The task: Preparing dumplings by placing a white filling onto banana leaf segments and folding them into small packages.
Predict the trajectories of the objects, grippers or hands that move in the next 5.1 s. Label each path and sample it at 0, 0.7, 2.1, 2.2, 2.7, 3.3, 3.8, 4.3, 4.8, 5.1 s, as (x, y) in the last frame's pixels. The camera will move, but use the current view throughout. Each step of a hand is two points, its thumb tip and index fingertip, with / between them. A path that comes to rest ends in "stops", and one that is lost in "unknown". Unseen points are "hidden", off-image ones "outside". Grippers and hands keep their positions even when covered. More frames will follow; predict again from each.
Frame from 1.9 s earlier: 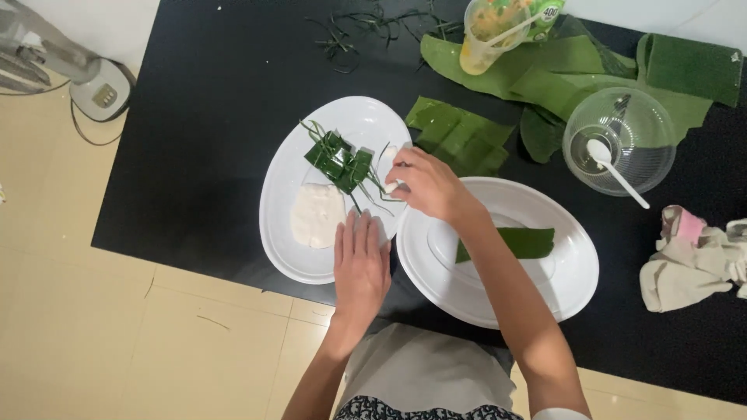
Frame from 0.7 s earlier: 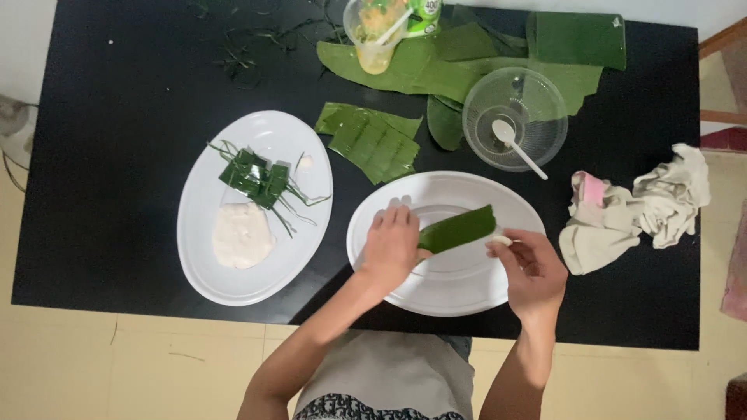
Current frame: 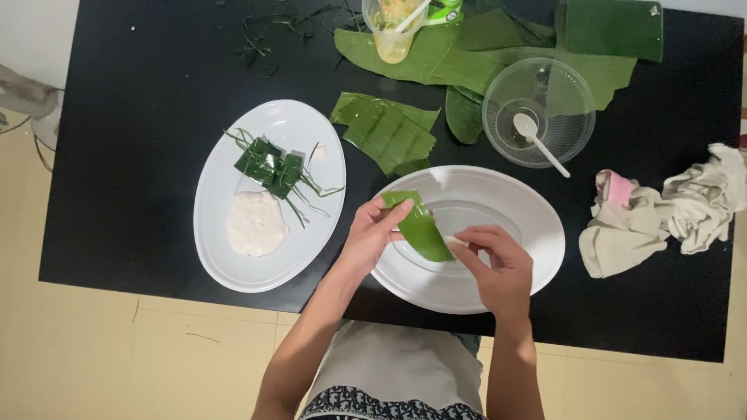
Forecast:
banana leaf strip: (418, 226) (425, 240) (418, 257) (418, 257) (423, 249) (423, 266) (424, 258) stops
small white dough piece: (452, 241) (423, 231) hidden hidden (423, 237) (424, 244) stops
left hand: (413, 202)/(417, 197) (421, 210)/(432, 226) (422, 243)/(419, 237) (429, 242)/(426, 238) (429, 247)/(428, 235) (432, 256)/(435, 236) (430, 255)/(431, 234) (420, 242)/(419, 251) (432, 254)/(433, 242) (428, 257)/(432, 241)
right hand: (451, 246)/(457, 238) (428, 229)/(434, 227) (433, 235)/(433, 241) (425, 247)/(429, 242) (424, 242)/(430, 245) (427, 246)/(432, 253) (431, 243)/(435, 254) (434, 243)/(438, 254) (433, 246)/(440, 258) (431, 248)/(435, 255)

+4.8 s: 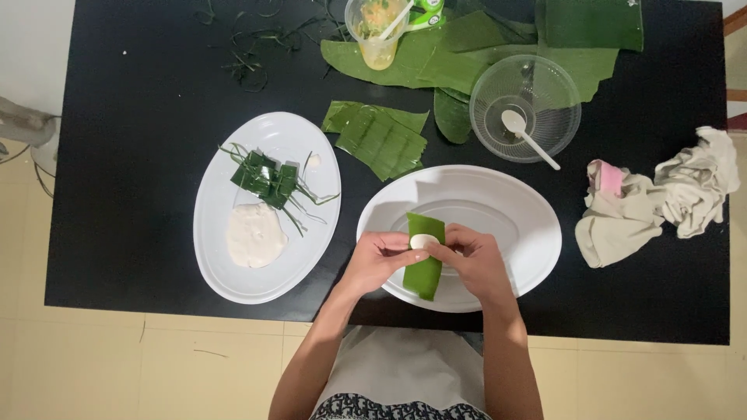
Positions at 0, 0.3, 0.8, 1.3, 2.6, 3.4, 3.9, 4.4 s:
banana leaf strip: (424, 259) (422, 259) (422, 262) (422, 260) (421, 256) (407, 247) (390, 228) (383, 213)
small white dough piece: (424, 241) (424, 244) (421, 244) (421, 245) (420, 242) (402, 225) (386, 214) (375, 196)
white plastic spoon: (396, 21) (396, 21) (396, 21) (396, 21) (396, 21) (396, 21) (375, 26) (386, 9)
left hand: (428, 255)/(428, 243) (424, 258)/(428, 241) (420, 262)/(421, 247) (427, 258)/(427, 246) (419, 254)/(418, 229) (382, 211)/(411, 213) (369, 205)/(390, 200) (354, 196)/(375, 188)
right hand: (428, 247)/(436, 258) (426, 249)/(431, 255) (427, 244)/(433, 256) (430, 233)/(430, 250) (427, 233)/(430, 247) (389, 6)/(408, 2) outside/(384, 4) outside

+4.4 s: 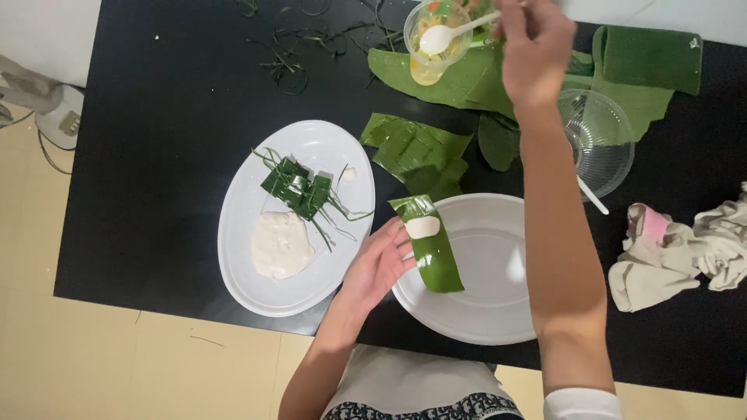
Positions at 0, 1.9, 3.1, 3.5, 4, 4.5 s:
banana leaf strip: (430, 246) (425, 234) (434, 269) (445, 284) (449, 291) (449, 293)
small white dough piece: (423, 228) (419, 220) (434, 255) (444, 272) hidden hidden
white plastic spoon: (456, 31) (474, 216) hidden hidden hidden hidden
left hand: (401, 226)/(422, 218) (375, 225)/(408, 216) (394, 234)/(432, 249) (401, 239)/(446, 261) (430, 252)/(449, 252) (445, 273)/(448, 249)
right hand: (507, 1)/(492, 11) (537, 212)/(521, 216) (453, 212)/(452, 198) (458, 250)/(455, 238) (470, 270)/(467, 269) (477, 270)/(473, 252)

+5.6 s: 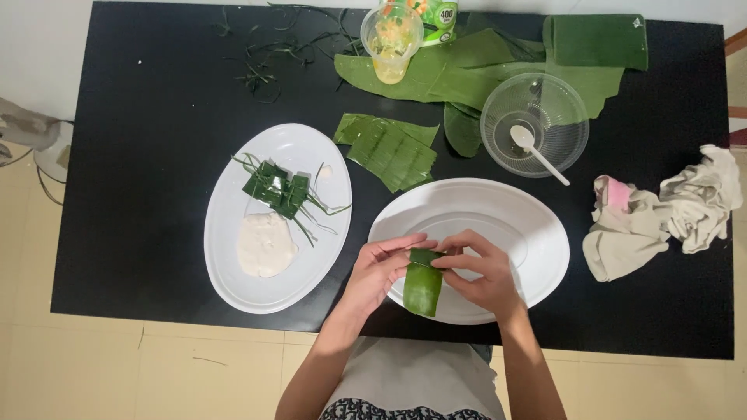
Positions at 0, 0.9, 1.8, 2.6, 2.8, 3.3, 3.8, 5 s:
banana leaf strip: (424, 281) (419, 275) (426, 278) (427, 276) (427, 275) (419, 276) (418, 276) (407, 274)
left hand: (414, 257)/(425, 235) (417, 254)/(419, 231) (429, 267)/(428, 250) (428, 266)/(425, 247) (425, 262)/(423, 246) (419, 252)/(417, 245) (421, 253)/(417, 248) (395, 242)/(397, 243)
right hand: (438, 263)/(433, 263) (427, 268)/(434, 241) (432, 259)/(435, 251) (429, 255)/(430, 256) (429, 251)/(429, 255) (424, 250)/(425, 254) (422, 251)/(423, 254) (415, 252)/(414, 257)

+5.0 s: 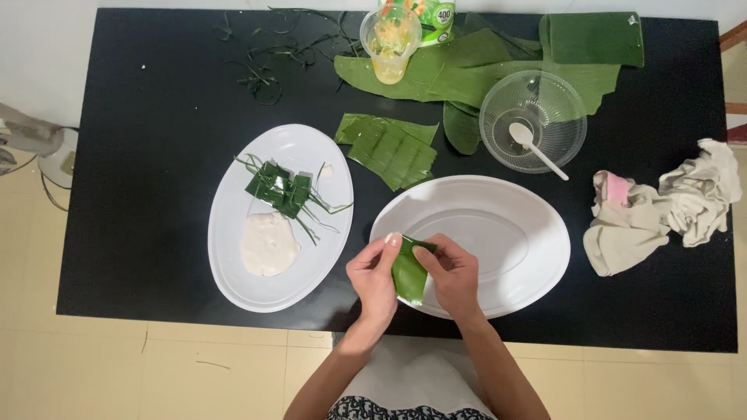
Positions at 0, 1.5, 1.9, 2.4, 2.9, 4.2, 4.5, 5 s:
banana leaf strip: (410, 270) (443, 275) (441, 279) (434, 273) (434, 269) (436, 271) (461, 265) (476, 268)
left hand: (397, 239)/(399, 239) (438, 274)/(432, 237) (435, 264)/(433, 242) (426, 241)/(424, 235) (430, 243)/(426, 235) (429, 242)/(426, 236) (397, 227)/(394, 244) (356, 232)/(366, 253)
right hand: (417, 248)/(416, 253) (448, 250)/(446, 248) (442, 253)/(438, 255) (439, 249)/(437, 255) (442, 246)/(439, 253) (436, 246)/(434, 250) (466, 242)/(462, 241) (488, 243)/(482, 245)

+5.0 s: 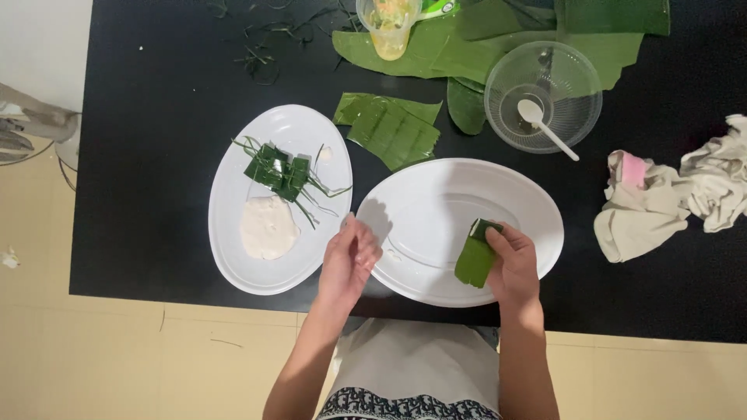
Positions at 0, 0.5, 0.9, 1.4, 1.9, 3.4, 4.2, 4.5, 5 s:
banana leaf strip: (477, 253) (480, 253) (481, 250) (485, 247) (485, 246) (454, 257) (441, 246) (437, 243) (431, 240)
left hand: (352, 216)/(361, 238) (384, 262)/(382, 264) (395, 258)/(391, 260) (259, 231)/(262, 224) (265, 233)/(264, 199) (454, 241)/(458, 232) (435, 240)/(431, 223) (434, 244)/(428, 228) (432, 247)/(424, 226)
right hand: (490, 228)/(484, 230) (492, 227)/(488, 230) (493, 224)/(488, 225) (496, 222)/(491, 222) (499, 223)/(493, 223) (461, 241)/(462, 228) (445, 245)/(448, 231) (442, 239)/(444, 230) (439, 247)/(433, 231)

